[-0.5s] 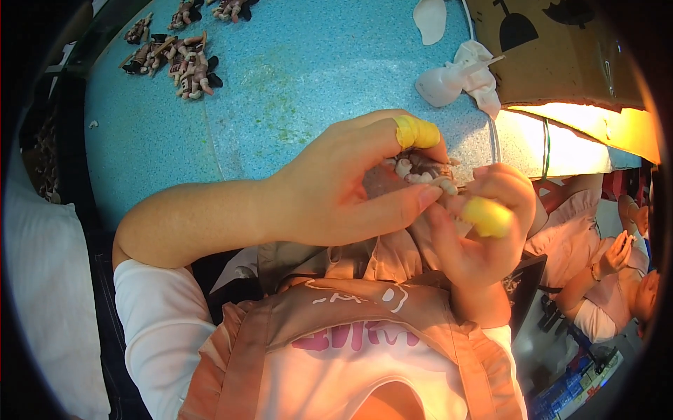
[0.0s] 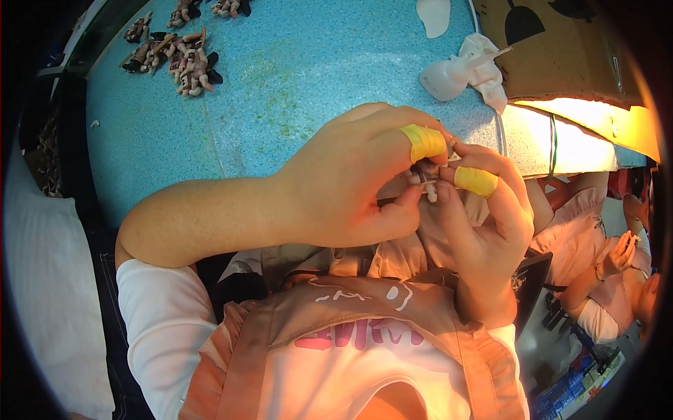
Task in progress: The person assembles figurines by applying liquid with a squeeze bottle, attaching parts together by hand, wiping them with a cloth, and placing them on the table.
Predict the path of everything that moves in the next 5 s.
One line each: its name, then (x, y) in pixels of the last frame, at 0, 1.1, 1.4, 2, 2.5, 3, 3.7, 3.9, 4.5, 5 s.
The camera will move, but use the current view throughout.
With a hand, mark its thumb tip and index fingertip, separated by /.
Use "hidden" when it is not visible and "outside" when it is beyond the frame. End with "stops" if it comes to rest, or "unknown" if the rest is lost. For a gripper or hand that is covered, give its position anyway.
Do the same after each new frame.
pale and brown warrior figurine: (428, 176) (461, 168) (459, 163) (441, 163) (418, 162) (425, 163) (424, 169) (426, 177) (437, 182) (530, 289)
left hand: (401, 187)/(439, 156) (455, 213)/(466, 123) (454, 203)/(459, 117) (435, 195)/(448, 83) (416, 190)/(446, 102) (422, 177)/(450, 116) (425, 189)/(455, 128) (425, 194)/(457, 130) (425, 216)/(457, 113) (126, 7)/(113, 5)
right hand: (441, 187)/(454, 175) (440, 214)/(478, 130) (435, 213)/(482, 124) (439, 202)/(481, 132) (422, 192)/(449, 151) (426, 192)/(442, 151) (427, 200)/(445, 157) (425, 201)/(446, 161) (443, 205)/(468, 176) (532, 294)/(539, 284)

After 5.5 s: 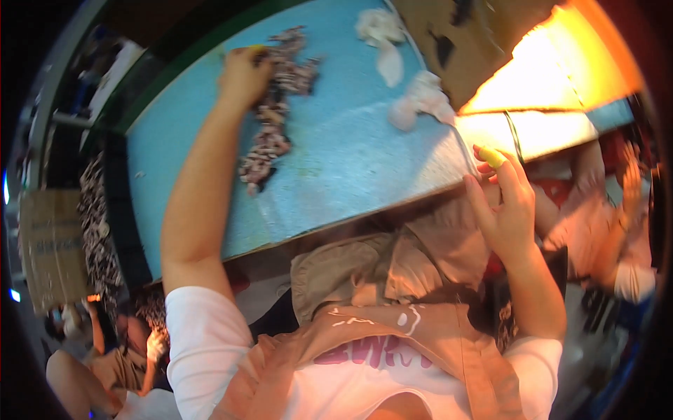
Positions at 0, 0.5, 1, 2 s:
translucent squeeze bottle with long nozzle: (407, 111) (407, 105) (465, 149) (455, 208)
warrior figurine with brown skirt: hidden (332, 81) (323, 111) (323, 111)
left hand: (267, 61)/(263, 50) (331, 88)/(318, 72) (403, 155)/(411, 126) (400, 159)/(393, 123)
right hand: (472, 179)/(484, 149) (399, 121)/(409, 94) (471, 160)/(478, 127) (474, 230)/(495, 221)

